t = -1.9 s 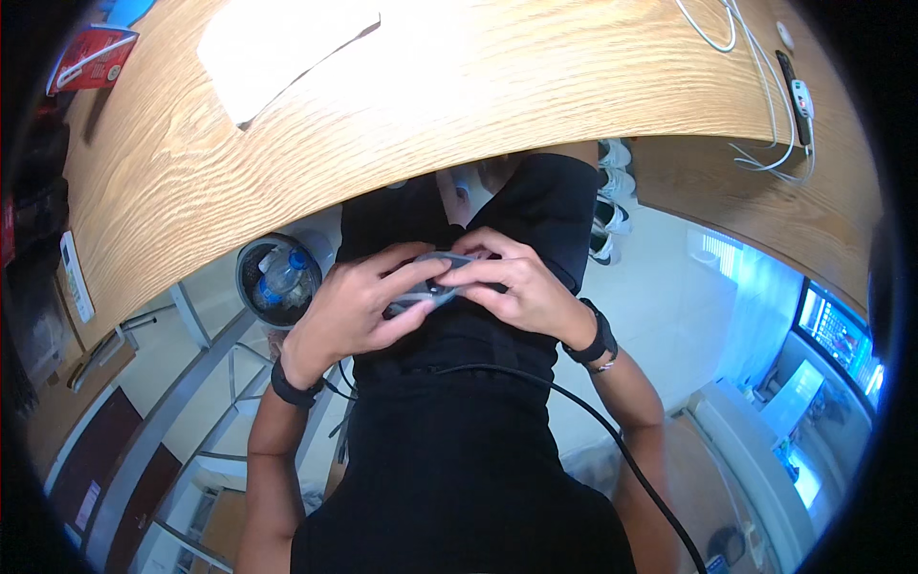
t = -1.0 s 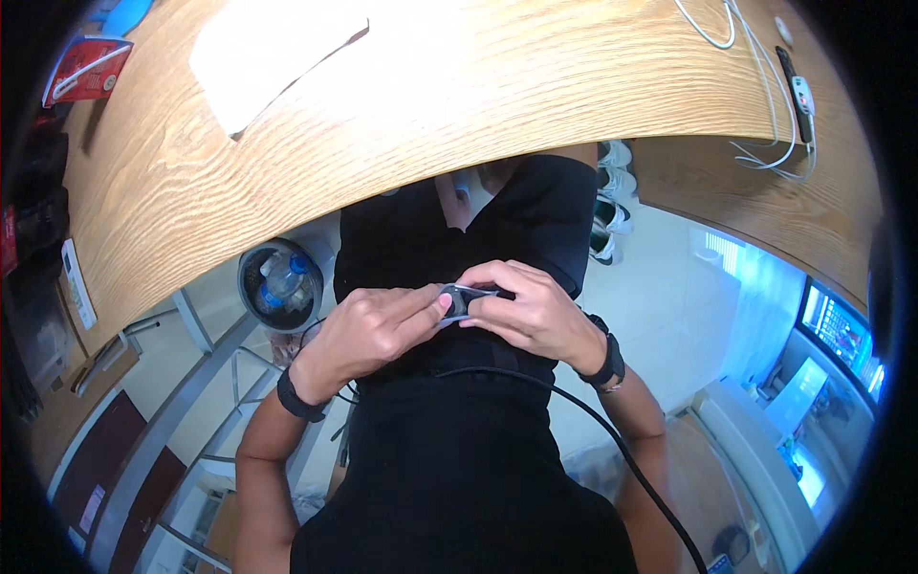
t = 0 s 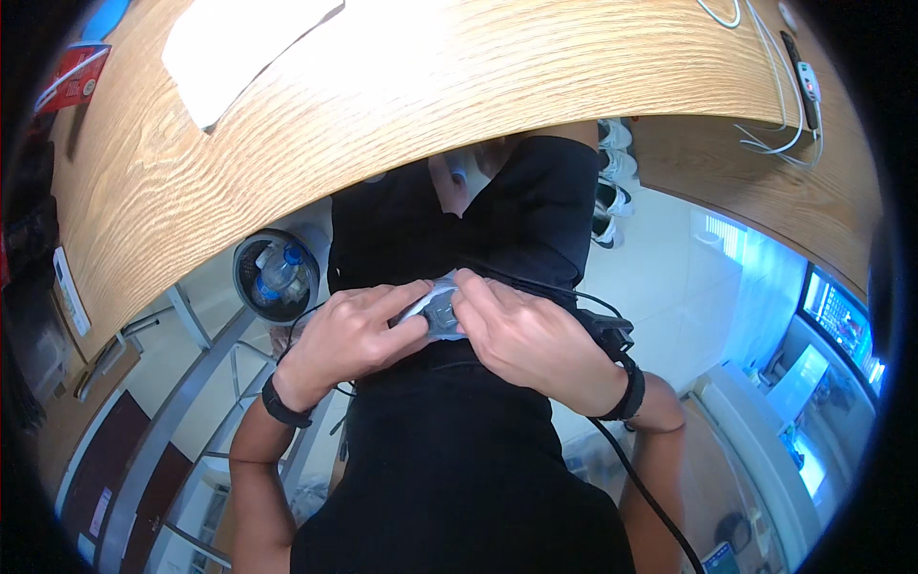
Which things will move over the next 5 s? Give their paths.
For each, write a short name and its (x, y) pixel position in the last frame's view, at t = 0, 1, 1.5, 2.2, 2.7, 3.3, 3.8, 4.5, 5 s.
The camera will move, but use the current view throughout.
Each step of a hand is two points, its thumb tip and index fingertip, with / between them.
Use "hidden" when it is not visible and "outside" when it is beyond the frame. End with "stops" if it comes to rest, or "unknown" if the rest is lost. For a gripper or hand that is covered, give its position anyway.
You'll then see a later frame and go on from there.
small silver resealable pouch: (436, 310) (453, 295) (445, 295) (438, 297) (440, 304) (430, 302) (440, 293) (432, 284) (434, 275)
clear glass bottle with black cap: (445, 314) (542, 272) (532, 245) (518, 265) (464, 302) (432, 300) (437, 305) (432, 287) hidden
left hand: (421, 336)/(409, 321) (414, 327)/(439, 303) (403, 328)/(421, 309) (398, 333)/(411, 313) (404, 328)/(405, 310) (402, 325)/(397, 310) (426, 334)/(415, 318) (410, 313)/(400, 303) (414, 281)/(411, 266)
right hand: (473, 323)/(475, 298) (600, 257)/(569, 230) (609, 228)/(565, 206) (598, 256)/(561, 230) (484, 327)/(484, 282) (445, 333)/(440, 304) (442, 324)/(448, 296) (468, 312)/(463, 290) (478, 273)/(488, 260)

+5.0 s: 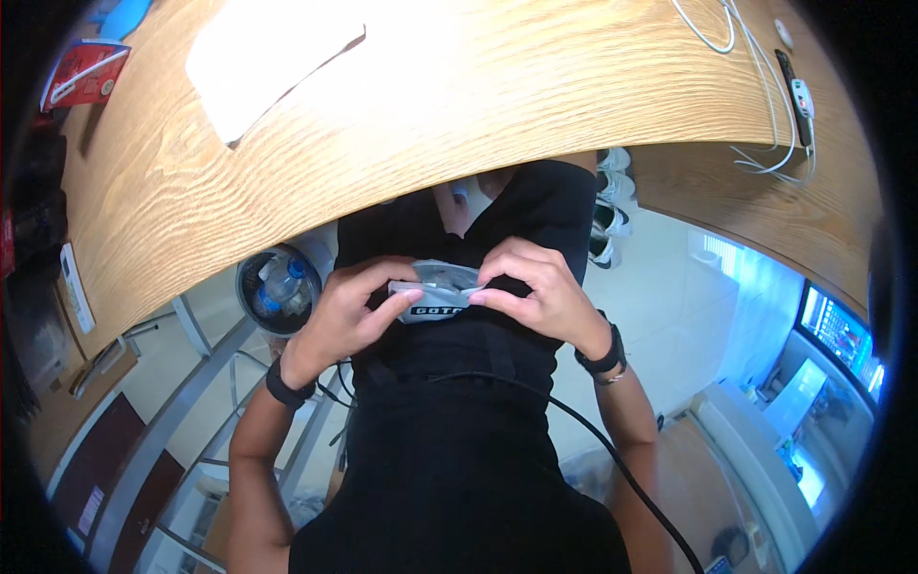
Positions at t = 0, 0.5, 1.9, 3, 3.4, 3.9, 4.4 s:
small silver resealable pouch: (436, 293) (441, 294) (453, 297) (452, 297) (450, 306) (450, 315) (450, 305)
left hand: (417, 298)/(414, 284) (418, 289)/(417, 265) (436, 284)/(438, 272) (447, 273)/(431, 263) (454, 285)/(442, 268) (446, 293)/(439, 280) (453, 284)/(440, 272)
right hand: (478, 292)/(488, 279) (479, 282)/(493, 272) (480, 275)/(482, 252) (470, 266)/(468, 248) (460, 275)/(461, 259) (460, 284)/(467, 272) (463, 276)/(475, 273)

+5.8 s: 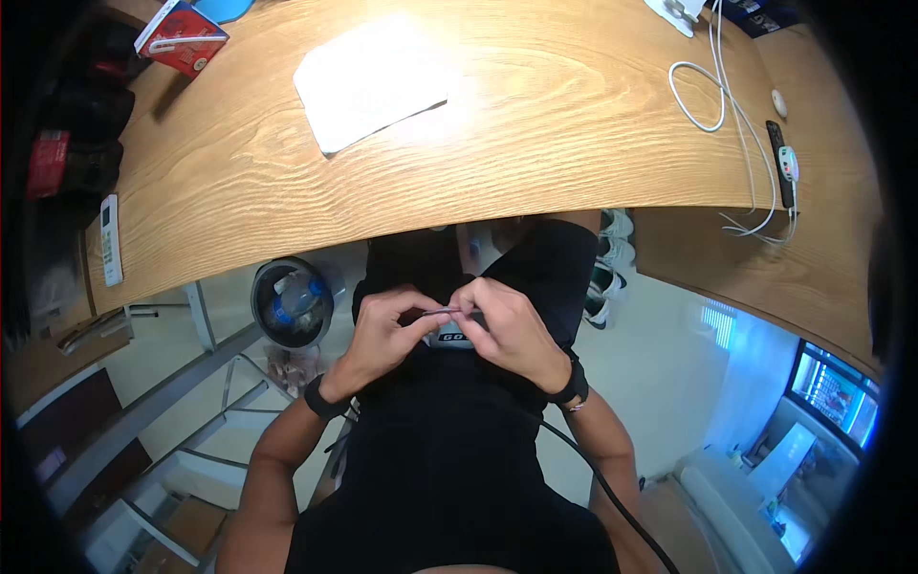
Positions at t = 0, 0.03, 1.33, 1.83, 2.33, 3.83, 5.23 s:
small silver resealable pouch: (449, 330) (449, 332) (466, 329) (469, 338) (467, 337) (459, 329) (462, 353)
left hand: (446, 318)/(442, 309) (446, 318)/(442, 309) (449, 315)/(442, 308) (447, 342)/(448, 333) (456, 342)/(454, 336) (433, 326)/(432, 317) (438, 363)/(429, 362)
right hand: (461, 317)/(473, 307) (463, 317)/(472, 308) (507, 319)/(507, 311) (496, 343)/(497, 341) (484, 342)/(487, 336) (494, 325)/(500, 314) (475, 359)/(481, 353)

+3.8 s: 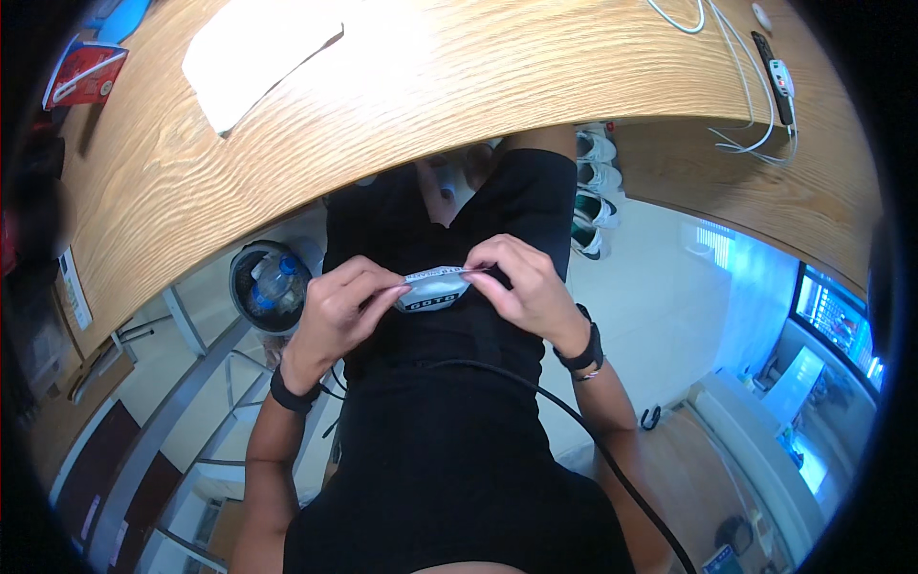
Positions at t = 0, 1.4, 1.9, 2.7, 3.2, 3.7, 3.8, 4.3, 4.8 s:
small silver resealable pouch: (432, 288) (440, 314) (438, 297) (430, 307) (416, 304) (434, 294) (434, 294) (427, 303) (416, 303)
left hand: (403, 290)/(399, 280) (414, 330)/(405, 330) (417, 306)/(412, 299) (405, 330)/(407, 313) (410, 319)/(410, 306) (389, 307)/(388, 301) (394, 307)/(391, 297) (390, 322)/(389, 313) (384, 321)/(381, 311)
right hand: (470, 278)/(475, 265) (455, 319)/(462, 309) (466, 293)/(474, 288) (457, 322)/(464, 309) (436, 312)/(431, 301) (480, 289)/(485, 280) (479, 291)/(484, 285) (468, 306)/(474, 298) (445, 311)/(446, 300)

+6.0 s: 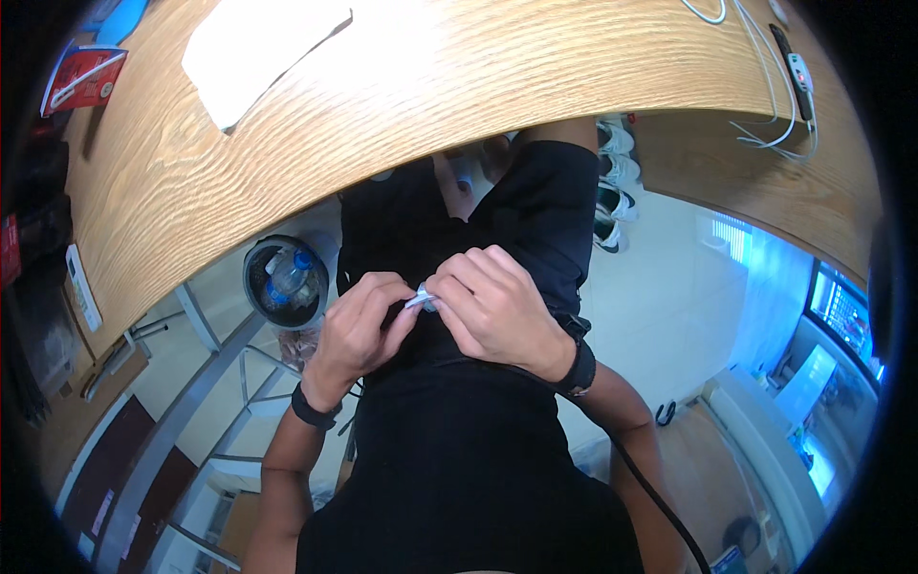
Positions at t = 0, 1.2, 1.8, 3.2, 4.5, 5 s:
small silver resealable pouch: (425, 298) (449, 288) (451, 289) (450, 294) (441, 298) (442, 297)
left hand: (413, 303)/(409, 291) (413, 296)/(407, 286) (415, 293)/(414, 285) (428, 303)/(426, 296) (430, 313)/(423, 305) (425, 313)/(413, 306)
right hand: (443, 302)/(440, 290) (498, 280)/(495, 274) (496, 281)/(493, 274) (483, 290)/(483, 282) (458, 309)/(463, 301) (468, 303)/(473, 294)

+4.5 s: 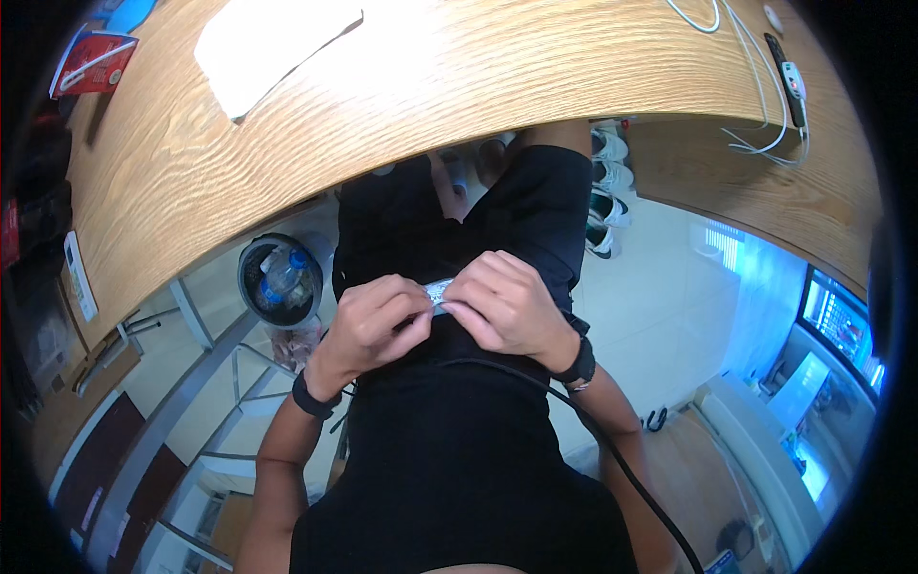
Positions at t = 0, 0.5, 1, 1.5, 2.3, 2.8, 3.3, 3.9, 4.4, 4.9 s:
left hand: (426, 310)/(420, 302) (422, 311)/(410, 303) (410, 311)/(406, 302) (413, 310)/(412, 300) (435, 307)/(433, 295) (433, 314)/(427, 307) (436, 313)/(433, 306) (435, 317)/(433, 312) (418, 322)/(403, 314) (432, 341)/(420, 328)
right hand: (454, 307)/(460, 299) (465, 301)/(470, 292) (498, 291)/(499, 286) (488, 299)/(488, 294) (473, 299)/(477, 294) (474, 307)/(477, 299) (468, 306)/(469, 294) (472, 310)/(478, 305) (476, 305)/(484, 297) (464, 321)/(465, 314)

